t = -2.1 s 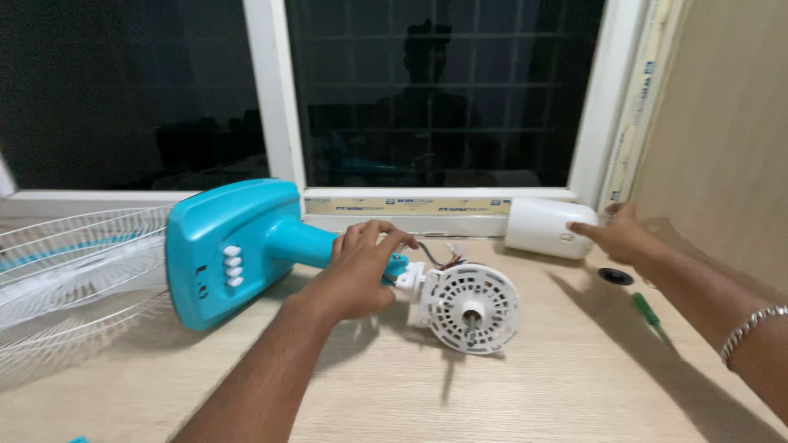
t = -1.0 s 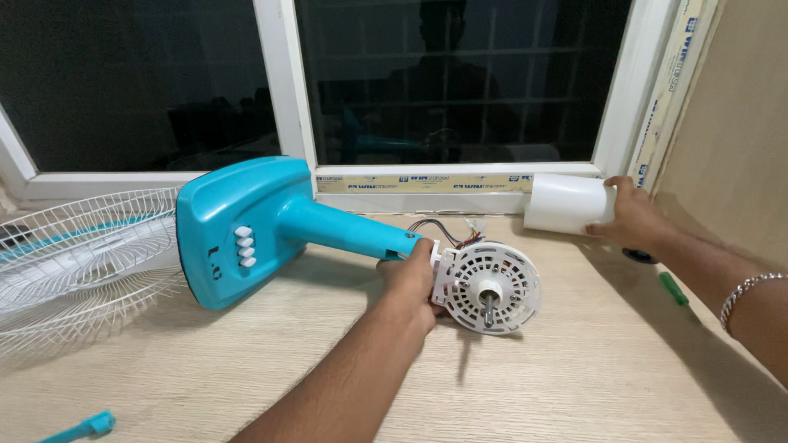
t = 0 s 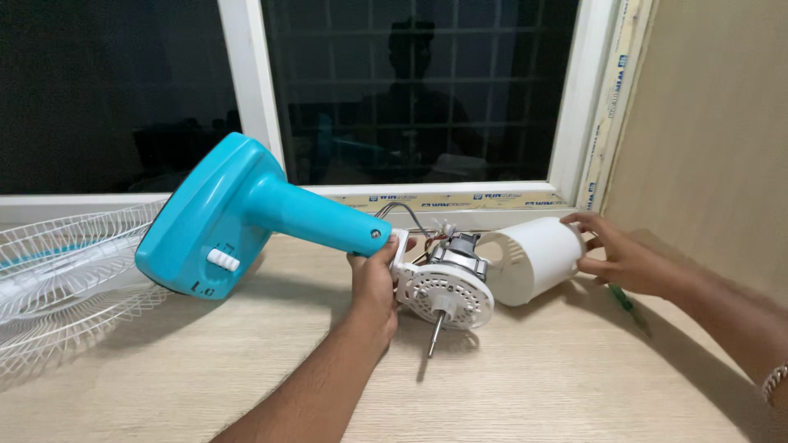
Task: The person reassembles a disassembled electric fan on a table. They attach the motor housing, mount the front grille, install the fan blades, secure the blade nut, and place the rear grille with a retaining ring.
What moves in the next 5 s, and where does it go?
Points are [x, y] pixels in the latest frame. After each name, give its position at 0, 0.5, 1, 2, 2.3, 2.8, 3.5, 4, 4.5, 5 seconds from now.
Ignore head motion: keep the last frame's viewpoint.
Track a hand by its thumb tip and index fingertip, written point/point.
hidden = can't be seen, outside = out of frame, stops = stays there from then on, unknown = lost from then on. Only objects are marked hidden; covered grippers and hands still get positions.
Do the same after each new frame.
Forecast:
teal fan body with motor: [293, 210] [304, 215] [303, 214] [309, 212] [307, 211] [309, 209] [305, 210] [308, 210] [295, 210] [297, 209]
white cylindrical motor housing: [532, 258] [533, 269] [523, 245] [480, 261] [480, 261] [483, 259] [475, 262] [486, 261] [475, 263] [465, 264]
left hand: [393, 239]/[377, 231] [395, 240]/[382, 237] [395, 243]/[382, 239] [417, 240]/[396, 242] [415, 252]/[416, 247] [414, 253]/[401, 245] [405, 231]/[407, 236] [431, 263]/[405, 235] [419, 243]/[407, 243] [411, 230]/[392, 239]
right hand: [567, 263]/[564, 224] [553, 235]/[592, 245] [554, 221]/[566, 209] [516, 229]/[509, 236] [516, 227]/[503, 242] [521, 229]/[507, 236] [516, 217]/[505, 230] [529, 219]/[510, 238] [536, 222]/[518, 220] [513, 213]/[498, 223]

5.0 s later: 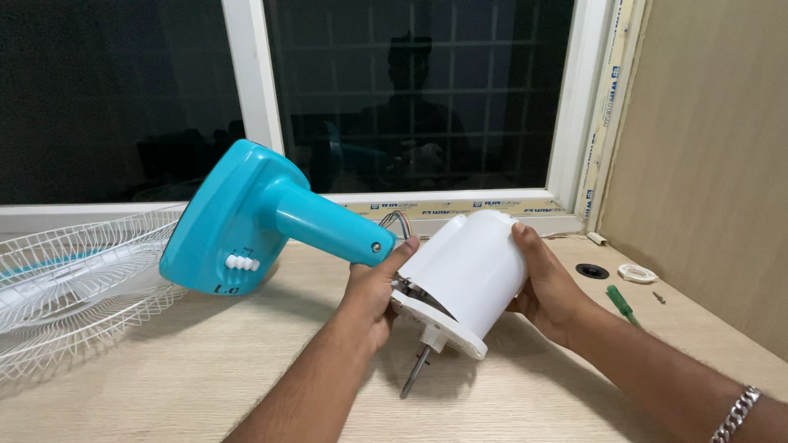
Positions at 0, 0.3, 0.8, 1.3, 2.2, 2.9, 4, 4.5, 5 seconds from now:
teal fan body with motor: [303, 215] [302, 215] [304, 218] [306, 217] [324, 204] [303, 215] [294, 224] [304, 239] [302, 243]
white cylindrical motor housing: [468, 272] [468, 272] [477, 275] [475, 274] [460, 283] [460, 290] [467, 292] [461, 299] [463, 300]
left hand: [415, 237]/[396, 246] [410, 241]/[394, 251] [406, 279]/[413, 259] [399, 233]/[408, 246] [392, 213]/[417, 232] [408, 262]/[404, 246] [413, 239]/[419, 251] [370, 268]/[387, 285] [408, 346]/[422, 262]
right hand: [516, 222]/[500, 232] [520, 231]/[501, 226] [528, 234]/[502, 239] [533, 240]/[514, 224] [512, 244]/[492, 219] [512, 249]/[487, 220] [471, 316]/[466, 247] [463, 372]/[448, 266] [463, 375]/[450, 266]

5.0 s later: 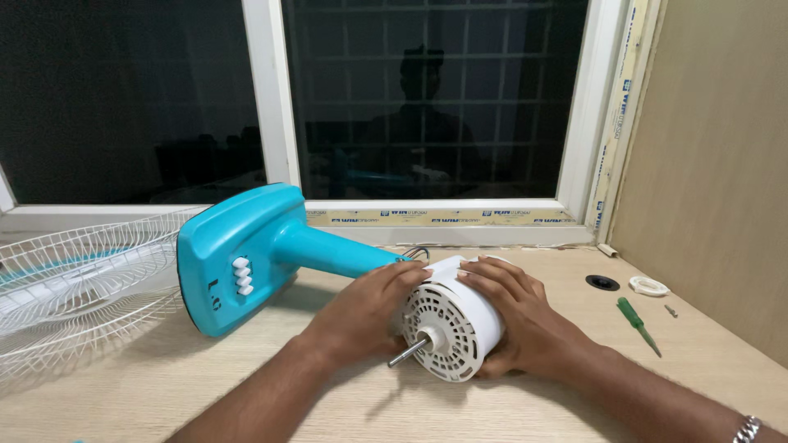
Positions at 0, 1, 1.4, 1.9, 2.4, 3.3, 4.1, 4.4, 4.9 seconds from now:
teal fan body with motor: [313, 249] [291, 251] [264, 282] [260, 292] [270, 288] [259, 285] [261, 283] stops
white cylindrical motor housing: [469, 308] [483, 309] [476, 301] [481, 301] [476, 303] [483, 298] [478, 297] [478, 299] [478, 303]
left hand: [415, 353]/[429, 270] [400, 312]/[422, 245] [441, 295]/[425, 243] [444, 285]/[425, 257] [471, 299]/[452, 252] [437, 296]/[413, 258] [431, 297]/[417, 252] [433, 298]/[421, 254] [427, 299]/[427, 240]
right hand: [469, 383]/[457, 274] [501, 331]/[492, 240] [516, 309]/[513, 230] [478, 308]/[503, 239] [479, 301]/[500, 242] [484, 304]/[528, 218] [500, 308]/[493, 204] [511, 296]/[466, 209] [504, 297]/[445, 214]

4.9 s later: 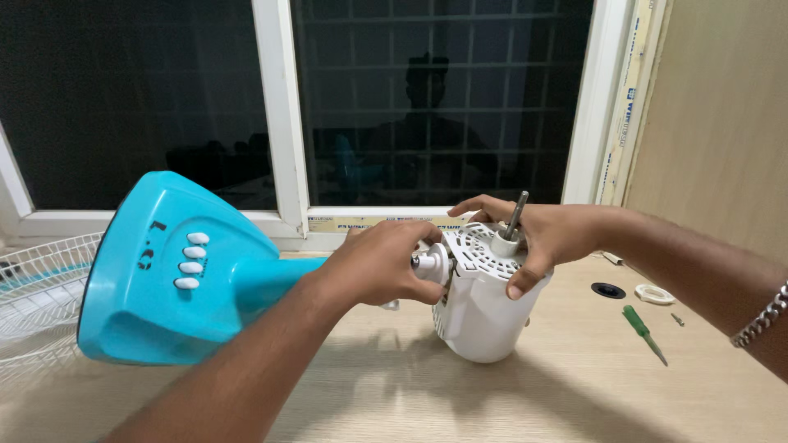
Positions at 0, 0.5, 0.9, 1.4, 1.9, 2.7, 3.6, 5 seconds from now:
teal fan body with motor: [268, 282] [272, 286] [273, 287] [276, 281] [274, 269] [267, 275] [277, 292] [327, 297]
white cylindrical motor housing: [488, 308] [488, 310] [487, 313] [485, 308] [488, 305] [484, 268] [480, 311] [479, 310]
left hand: [435, 303]/[435, 242] [457, 295]/[452, 236] [474, 277]/[442, 234] [462, 269]/[434, 234] [489, 273]/[449, 222] [503, 247]/[474, 192] [503, 284]/[472, 243] [429, 236]/[425, 249]
right hand: [516, 301]/[453, 215] [504, 289]/[473, 203] [493, 289]/[479, 205] [501, 294]/[507, 229] [483, 327]/[514, 255] [480, 296]/[510, 218] [472, 324]/[515, 237] [477, 333]/[513, 238]

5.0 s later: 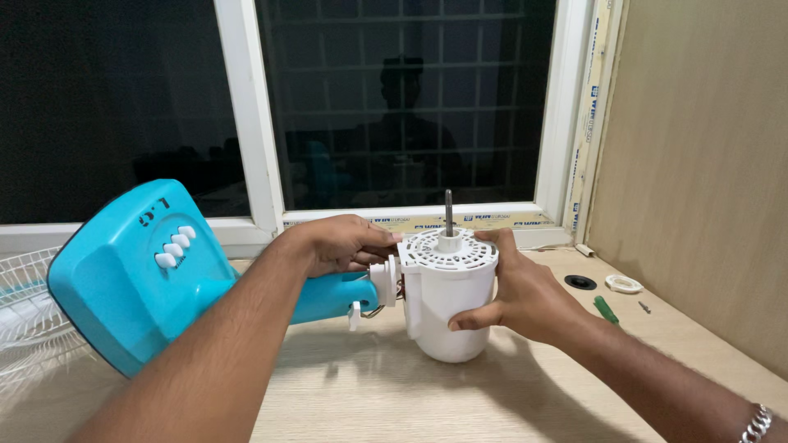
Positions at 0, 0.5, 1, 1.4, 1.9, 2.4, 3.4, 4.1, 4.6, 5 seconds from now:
teal fan body with motor: [298, 300] [301, 304] [296, 305] [299, 304] [240, 298] [246, 309] [253, 307] [260, 267] [250, 280] [247, 291]
white cylindrical motor housing: [448, 306] [448, 305] [447, 306] [448, 306] [449, 303] [459, 286] [466, 308] [463, 269] [460, 283] [461, 296]
left hand: [398, 235]/[395, 248] [406, 244]/[406, 255] [412, 260]/[404, 256] [413, 264]/[402, 245] [412, 270]/[413, 236] [433, 323]/[420, 218] [444, 260]/[425, 237] [435, 215]/[425, 222] [440, 234]/[424, 237] [436, 256]/[413, 256]
right hand: [447, 328]/[480, 234] [444, 323]/[477, 230] [445, 326]/[477, 230] [447, 325]/[477, 234] [428, 306]/[455, 229] [443, 279]/[488, 209] [462, 248]/[492, 244] [459, 227]/[449, 226] [447, 261]/[452, 242] [448, 278]/[451, 260]

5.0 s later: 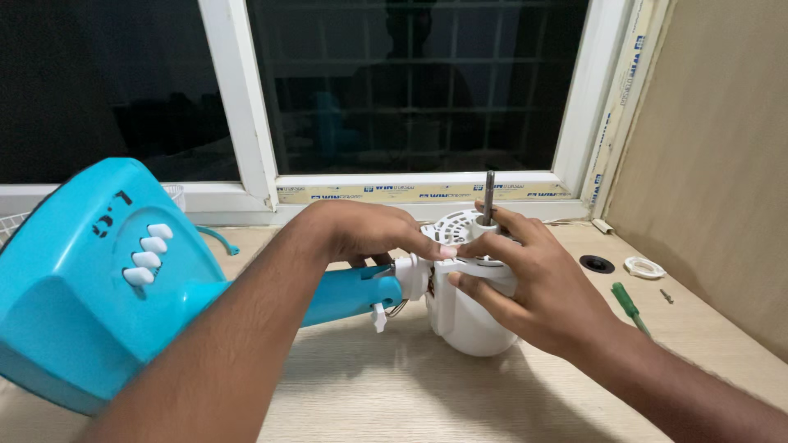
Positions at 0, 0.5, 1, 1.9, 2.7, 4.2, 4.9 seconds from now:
teal fan body with motor: [222, 293] [208, 309] [227, 301] [228, 309] [223, 305] [238, 311] [221, 298]
white cylindrical motor housing: [474, 305] [467, 300] [471, 290] [477, 303] [494, 298] [488, 302] [485, 299]
left hand: [446, 255]/[417, 247] [430, 283]/[404, 258] [450, 261]/[411, 222] [449, 283]/[417, 231] [472, 242]/[449, 236] [476, 269]/[439, 227] [463, 258]/[434, 247]
right hand: [460, 285]/[464, 260] [457, 307]/[468, 225] [455, 314]/[507, 244] [452, 340]/[506, 257] [478, 326]/[506, 280] [476, 331]/[510, 287] [475, 332]/[506, 287]

